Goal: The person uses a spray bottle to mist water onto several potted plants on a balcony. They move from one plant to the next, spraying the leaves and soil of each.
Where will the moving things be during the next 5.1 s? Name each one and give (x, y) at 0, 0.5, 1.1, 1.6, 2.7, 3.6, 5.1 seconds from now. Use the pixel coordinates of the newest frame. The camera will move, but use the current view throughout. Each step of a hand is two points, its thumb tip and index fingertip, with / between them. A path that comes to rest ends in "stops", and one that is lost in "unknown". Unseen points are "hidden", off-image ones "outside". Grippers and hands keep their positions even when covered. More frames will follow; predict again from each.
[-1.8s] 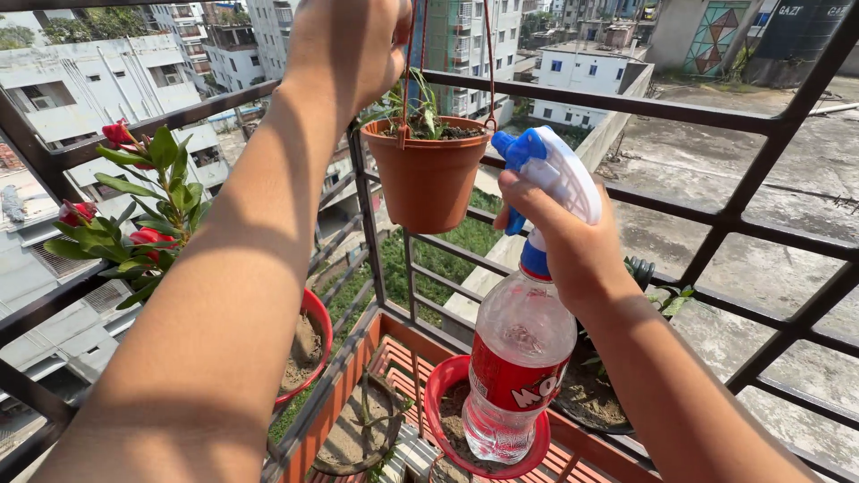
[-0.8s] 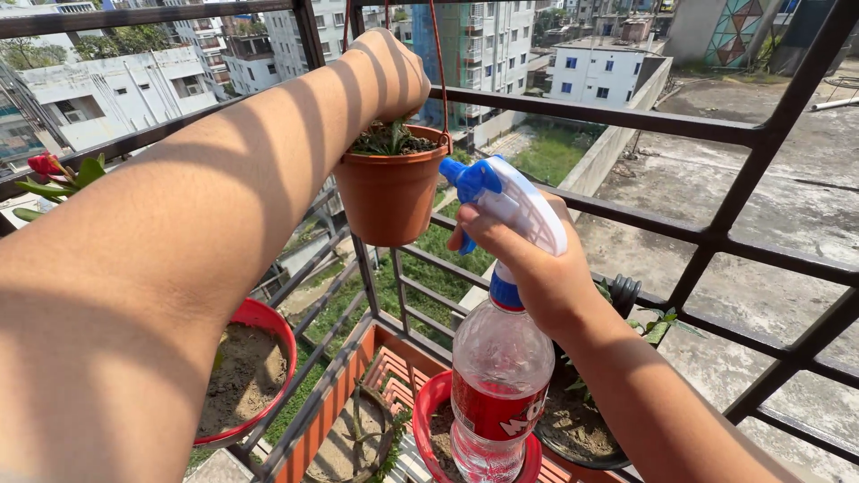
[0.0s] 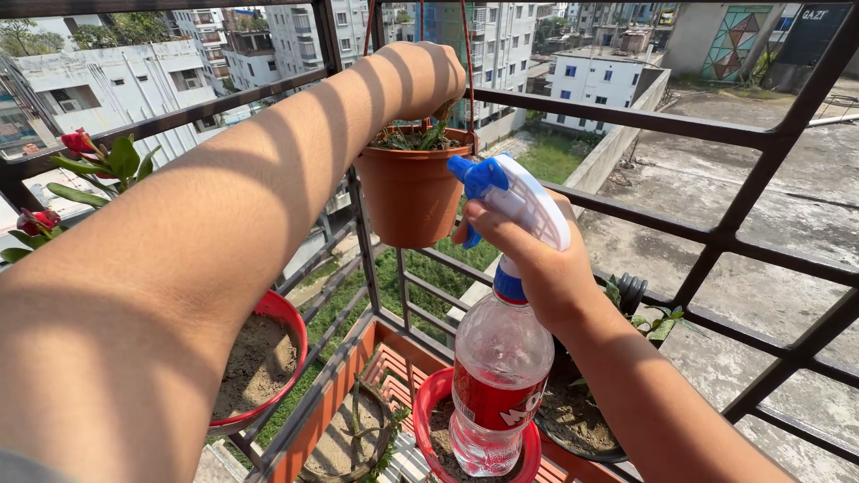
clear spray bottle with red label and blue-white trigger head: (505, 335) (506, 331) (505, 337) (509, 338) (500, 351) (484, 355) (482, 312)
thin green weed sprig: (432, 134) (429, 97) (424, 132) (418, 139) (431, 91) (250, 118) hidden
left hand: (416, 102)/(427, 106) (420, 44)/(417, 57) (445, 100)/(410, 86) (431, 125)/(398, 109) (452, 47)/(425, 55) (297, 81)/(305, 61) (258, 97)/(251, 91)
right hand: (473, 215)/(465, 211) (471, 212)/(464, 208) (471, 221)/(461, 217) (474, 229)/(466, 225) (461, 246)/(453, 235) (442, 258)/(428, 248) (456, 188)/(451, 167)

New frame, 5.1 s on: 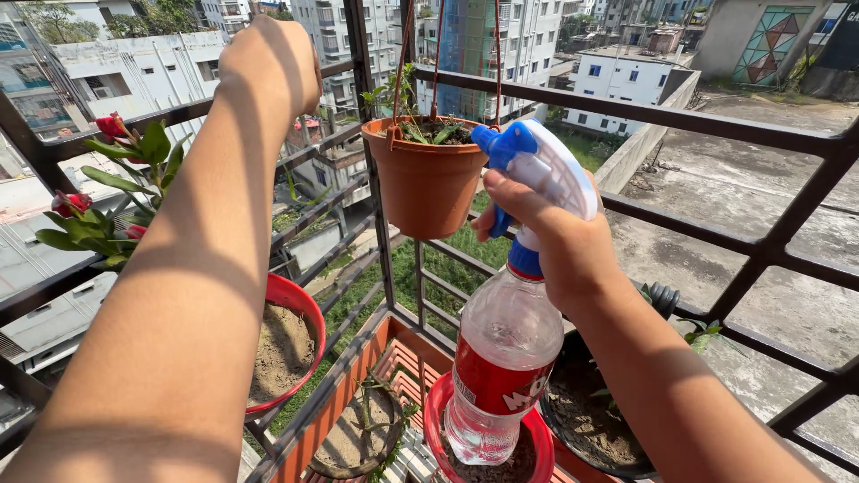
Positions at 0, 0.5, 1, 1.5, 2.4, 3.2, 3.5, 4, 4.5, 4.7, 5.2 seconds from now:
clear spray bottle with red label and blue-white trigger head: (513, 311) (524, 311) (540, 323) (540, 320) (564, 292) (519, 306) (436, 370) outside outside outside outside
left hand: (294, 84)/(287, 78) (364, 3)/outside (476, 102)/(489, 86) (355, 43)/(367, 27) (609, 369)/(565, 286) (566, 404)/(505, 295) (384, 385)/(375, 314) (245, 175)/(186, 118) (235, 215)/(183, 142) (222, 221)/(170, 154) (194, 216)/(120, 144)
right hand: (494, 183)/(488, 161) (485, 169)/(490, 170) (505, 172)/(502, 166) (496, 178)/(502, 175) (483, 103)/(486, 120) (450, 115)/(452, 126) (387, 214)/(394, 191) (304, 290)/(321, 253) (260, 379)/(312, 282) (302, 357)/(347, 278) (281, 368)/(318, 303)

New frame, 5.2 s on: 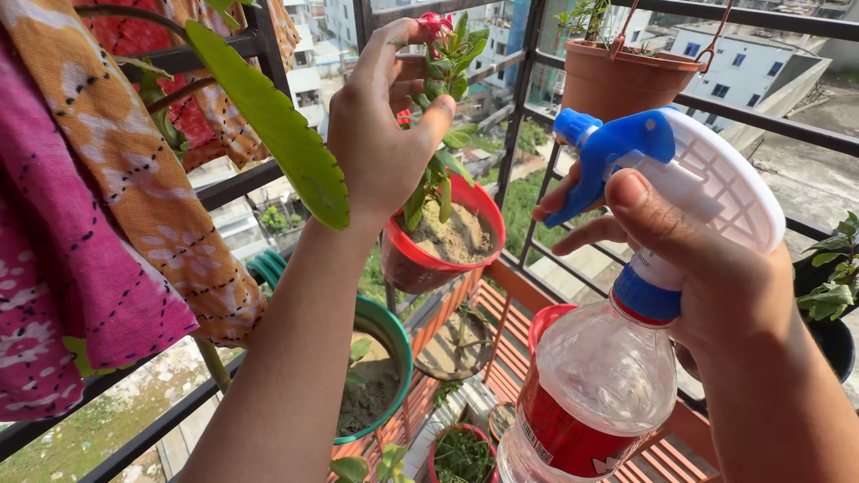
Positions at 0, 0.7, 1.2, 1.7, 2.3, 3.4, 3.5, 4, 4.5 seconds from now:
clear spray bottle with red label and blue-white trigger head: (613, 342) (553, 342) (548, 337) (574, 349) (566, 363) (518, 375) (522, 372) (512, 338) (505, 391)
left hand: (446, 99)/(421, 25) (389, 104)/(367, 40) (421, 102)/(385, 70) (413, 127)/(388, 69) (400, 121)/(371, 67) (571, 421)/(487, 299) (571, 417)/(485, 299) (552, 340)/(461, 266) (483, 266)/(475, 275)
right hand: (612, 180)/(599, 157) (530, 205)/(518, 192) (536, 198)/(524, 200) (564, 210)/(549, 190) (548, 222)/(542, 218) (479, 276)/(485, 278) (480, 277)/(491, 278) (560, 457)/(487, 367) outside/(473, 379)

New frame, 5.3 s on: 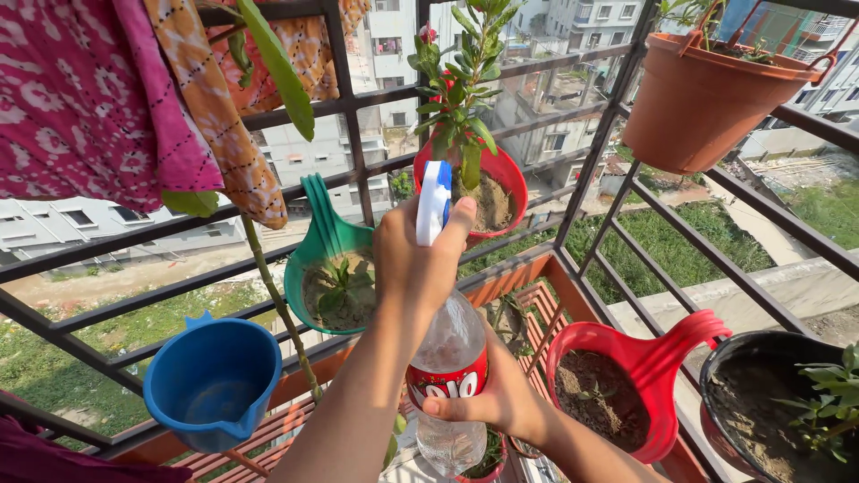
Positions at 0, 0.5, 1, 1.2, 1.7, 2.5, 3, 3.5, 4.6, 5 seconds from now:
clear spray bottle with red label and blue-white trigger head: (447, 330) (437, 330) (441, 311) (439, 304) (430, 313) (430, 352) (429, 352) (424, 345) (444, 372) (449, 405)
left hand: (469, 204)/(457, 221) (467, 203)/(451, 217) (481, 179)/(458, 200) (483, 163)/(455, 185) (460, 186)/(442, 197) (465, 235)/(447, 241) (459, 228)/(443, 238) (458, 223)/(442, 234) (478, 255)/(459, 266) (485, 285)/(467, 296)
right hand: (431, 406)/(440, 307) (418, 405)/(422, 315) (414, 392)/(415, 302) (412, 386)/(407, 303) (408, 390)/(409, 298) (407, 418)/(403, 340) (407, 414)/(404, 330) (406, 412)/(394, 335) (422, 442)/(416, 352) (430, 480)/(419, 380)

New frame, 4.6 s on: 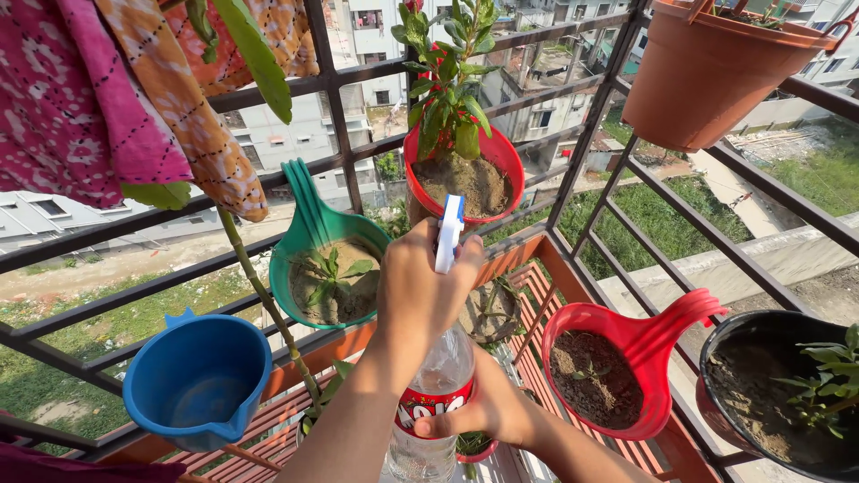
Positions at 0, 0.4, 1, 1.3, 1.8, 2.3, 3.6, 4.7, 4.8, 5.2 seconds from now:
clear spray bottle with red label and blue-white trigger head: (443, 360) (449, 393) outside outside outside outside (307, 482) outside stops
left hand: (475, 240)/(455, 251) (483, 271)/(464, 282) (376, 357)/(365, 366) (342, 368)/(326, 385) (342, 331)/(332, 348) (343, 336)/(334, 346) (334, 340)/(330, 344) (353, 336)/(347, 351) (352, 338)/(346, 354) (344, 344)/(342, 358)
right hand: (422, 432)/(412, 340) (432, 469)/(417, 369) outside/(354, 448) outside outside/(280, 467) outside/(281, 464) outside/(276, 466) outside/(286, 471) outside/(284, 476) outside/(289, 465)

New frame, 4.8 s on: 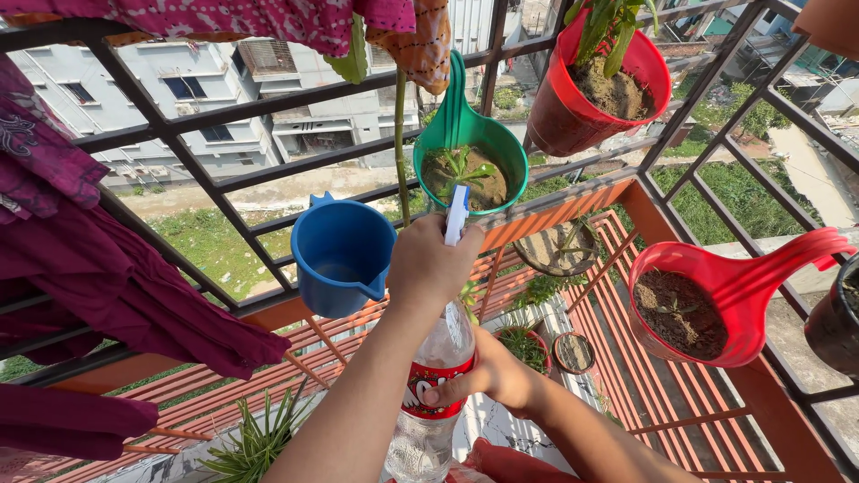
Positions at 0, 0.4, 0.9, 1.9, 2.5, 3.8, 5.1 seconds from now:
clear spray bottle with red label and blue-white trigger head: (446, 342) (444, 343) (437, 346) (427, 345) (434, 353) (440, 350) (431, 352)
left hand: (478, 225)/(463, 244) (474, 227)/(463, 244) (459, 229)/(451, 248) (443, 226)/(434, 238) (466, 234)/(452, 246) (468, 233)/(462, 247) (458, 234)/(452, 246)

